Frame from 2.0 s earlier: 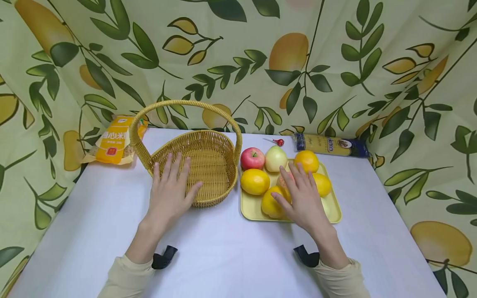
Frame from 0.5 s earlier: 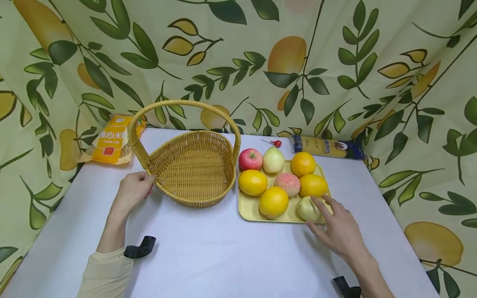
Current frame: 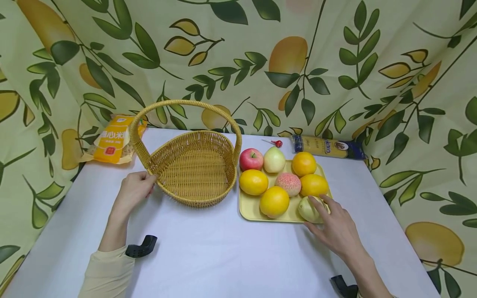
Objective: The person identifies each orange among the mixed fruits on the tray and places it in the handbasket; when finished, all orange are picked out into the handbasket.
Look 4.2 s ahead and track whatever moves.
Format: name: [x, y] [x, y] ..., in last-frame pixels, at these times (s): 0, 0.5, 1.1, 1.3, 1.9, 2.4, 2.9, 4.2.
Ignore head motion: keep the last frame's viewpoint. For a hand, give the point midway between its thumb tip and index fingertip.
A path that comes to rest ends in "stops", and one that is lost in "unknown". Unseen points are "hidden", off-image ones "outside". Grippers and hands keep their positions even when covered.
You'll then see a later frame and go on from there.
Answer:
oval yellow orange: [314, 186] [314, 186] [312, 186] [313, 185] [314, 176] [261, 158] [207, 177] [207, 182]
right hand: [312, 215] [320, 191] [317, 184] [317, 184] [320, 174] [264, 161] [205, 178] [219, 177]

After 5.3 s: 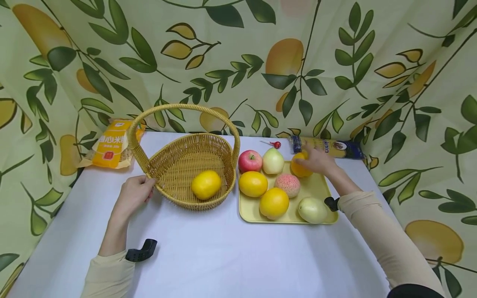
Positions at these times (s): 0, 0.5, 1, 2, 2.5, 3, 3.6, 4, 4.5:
round deep-yellow orange: [301, 165] [301, 165] [302, 149] [205, 150] [207, 150] [208, 158] [207, 163] [214, 165] [214, 165]
right hand: [302, 153] [302, 157] [304, 141] [204, 154] [205, 151] [207, 161] [205, 162] [219, 147] [272, 129]

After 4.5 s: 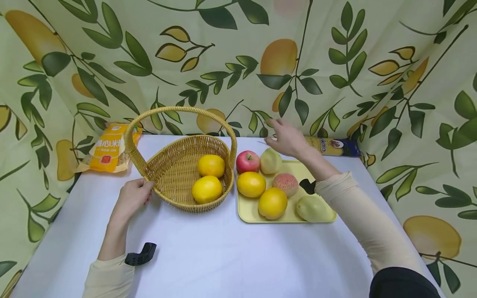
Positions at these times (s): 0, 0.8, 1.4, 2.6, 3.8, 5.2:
oval yellow orange: [251, 185] [251, 185] [251, 185] [249, 185] [182, 169] [178, 186]
right hand: [268, 129] [267, 156] [256, 156] [246, 187] [181, 169] [225, 176]

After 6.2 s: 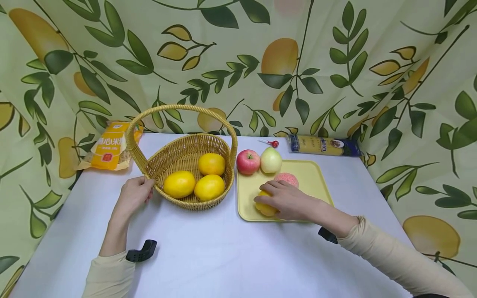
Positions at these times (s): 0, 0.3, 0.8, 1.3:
large round yellow orange: [268, 203] [263, 199] [219, 173] [183, 152]
right hand: [266, 209] [259, 204] [218, 175] [184, 149]

